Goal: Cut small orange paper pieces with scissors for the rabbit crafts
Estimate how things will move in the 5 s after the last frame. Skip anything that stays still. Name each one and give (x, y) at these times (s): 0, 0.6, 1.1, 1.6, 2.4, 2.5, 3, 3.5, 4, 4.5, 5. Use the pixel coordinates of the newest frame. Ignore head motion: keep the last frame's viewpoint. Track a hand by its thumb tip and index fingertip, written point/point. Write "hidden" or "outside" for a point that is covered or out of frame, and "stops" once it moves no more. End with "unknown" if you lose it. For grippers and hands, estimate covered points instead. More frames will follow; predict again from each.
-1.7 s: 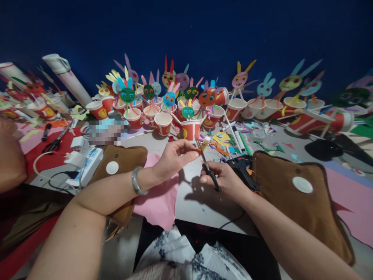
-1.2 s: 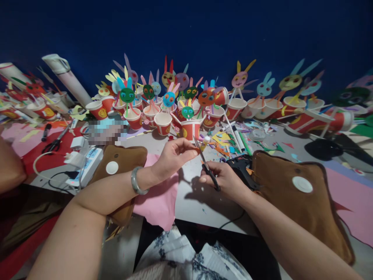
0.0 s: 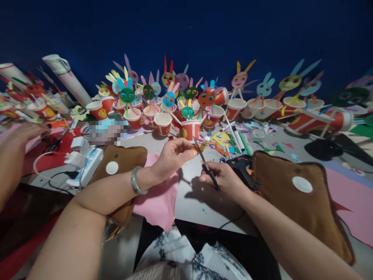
black-handled scissors: (206, 166) (206, 165) (206, 165) (224, 153) (221, 155) (220, 155) (208, 167) (207, 168) (206, 168) (206, 168) (223, 154)
small round orange paper piece: (196, 149) (194, 149) (194, 148) (201, 158) (203, 164) (203, 163) (197, 155) (195, 155) stops
left hand: (197, 152)/(192, 152) (196, 150)/(191, 151) (195, 150)/(191, 150) (200, 157)/(198, 161) (208, 166)/(202, 167) (207, 164)/(201, 166) (197, 156)/(194, 157) (194, 157)/(192, 157) (193, 156)/(191, 157) (194, 157)/(194, 157) (194, 151)/(192, 155)
right hand: (195, 175)/(207, 180) (196, 176)/(209, 180) (195, 175)/(210, 180) (206, 162)/(209, 166) (204, 164)/(210, 171) (203, 163)/(209, 170) (195, 181)/(202, 178) (196, 183)/(206, 183) (196, 183)/(207, 183) (195, 180)/(210, 183) (207, 158)/(212, 167)

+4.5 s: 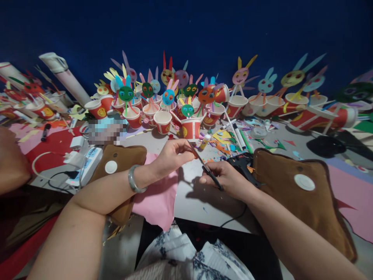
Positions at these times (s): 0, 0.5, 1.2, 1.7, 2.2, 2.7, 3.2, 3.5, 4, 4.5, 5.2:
black-handled scissors: (206, 166) (224, 152) (224, 148) (222, 151) (269, 144) (216, 152) (211, 153) (221, 150) (231, 153) (235, 149) (232, 152)
larger orange paper scrap: hidden hidden hidden hidden (212, 166) (212, 166) (212, 166) (211, 161) (206, 162) (206, 159) (204, 162)
left hand: (194, 155)/(195, 155) (195, 149)/(192, 154) (176, 170)/(171, 171) (159, 167)/(153, 168) (198, 168)/(199, 165) (200, 183)/(207, 175) (201, 184)/(202, 180) (200, 175)/(197, 173) (204, 162)/(203, 164) (205, 159)/(202, 164) (208, 164)/(201, 166)
right hand: (196, 179)/(211, 182) (208, 156)/(213, 165) (208, 156)/(213, 164) (207, 159)/(212, 166) (241, 141)/(240, 151) (220, 158)/(217, 156) (215, 160)/(213, 159) (214, 156)/(216, 155) (207, 159)/(214, 158) (208, 157)/(214, 155) (206, 161)/(214, 159)

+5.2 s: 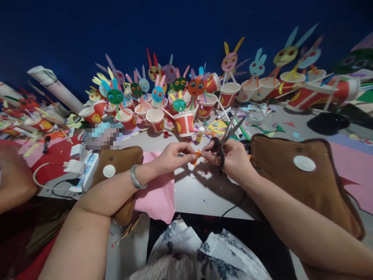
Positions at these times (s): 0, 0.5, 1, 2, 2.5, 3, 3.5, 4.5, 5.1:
black-handled scissors: (223, 142) (259, 131) (206, 148) (202, 154) stops
larger orange paper scrap: (197, 156) (190, 146) (192, 144) (190, 148) (191, 148) (189, 149) (188, 149) (184, 147) (186, 146)
left hand: (201, 157)/(196, 159) (192, 144)/(188, 144) (189, 143)/(187, 143) (192, 144)/(189, 145) (192, 144)/(189, 145) (190, 145)/(186, 145) (188, 145)/(185, 143) (187, 143)/(184, 143) (190, 143)/(188, 144)
right hand: (199, 154)/(207, 151) (222, 135)/(228, 138) (194, 164)/(199, 155) (190, 169)/(198, 164) (190, 166)/(199, 165) (190, 168)/(203, 168) stops

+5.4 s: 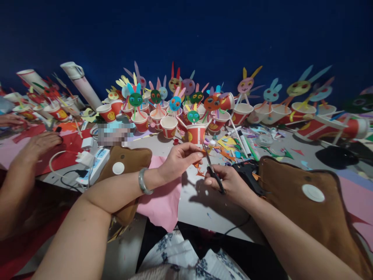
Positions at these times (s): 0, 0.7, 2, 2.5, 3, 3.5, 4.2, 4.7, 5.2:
larger orange paper scrap: (201, 155) (202, 153) (200, 154) (199, 154) (196, 153) (193, 153) stops

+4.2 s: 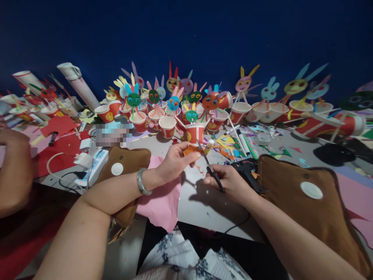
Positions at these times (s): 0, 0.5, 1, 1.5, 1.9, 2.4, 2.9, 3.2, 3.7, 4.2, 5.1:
black-handled scissors: (210, 167) (209, 168) (209, 168) (210, 167) (219, 160) (225, 158) (231, 156) (233, 156) (211, 168) stops
larger orange paper scrap: (191, 151) (192, 151) (192, 151) (191, 150) (198, 159) (203, 167) (209, 162) (209, 158) (204, 150) stops
left hand: (201, 153)/(197, 155) (202, 155)/(198, 156) (203, 155)/(198, 156) (201, 153)/(195, 157) (206, 165)/(201, 168) (207, 176)/(200, 175) (209, 166)/(204, 170) (210, 163)/(204, 166) (205, 154)/(197, 160) stops
right hand: (199, 179)/(213, 181) (200, 182)/(209, 183) (200, 181)/(210, 183) (200, 178)/(213, 182) (204, 170)/(214, 176) (209, 168)/(211, 170) (211, 163)/(216, 168) (212, 162)/(217, 168) (199, 179)/(203, 174) (198, 179)/(204, 177) (200, 179)/(206, 180)

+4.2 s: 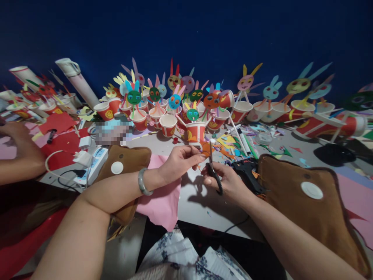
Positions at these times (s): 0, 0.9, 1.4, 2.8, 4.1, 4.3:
larger orange paper scrap: (206, 149) (206, 150) (205, 150) (202, 153) stops
left hand: (209, 155)/(200, 162) (208, 155)/(199, 160) (206, 156)/(198, 159) (208, 158)/(200, 157) (204, 155)/(196, 157) (202, 155)/(196, 155)
right hand: (199, 178)/(205, 176) (201, 178)/(207, 179) (200, 179)/(207, 181) (200, 178)/(209, 182) stops

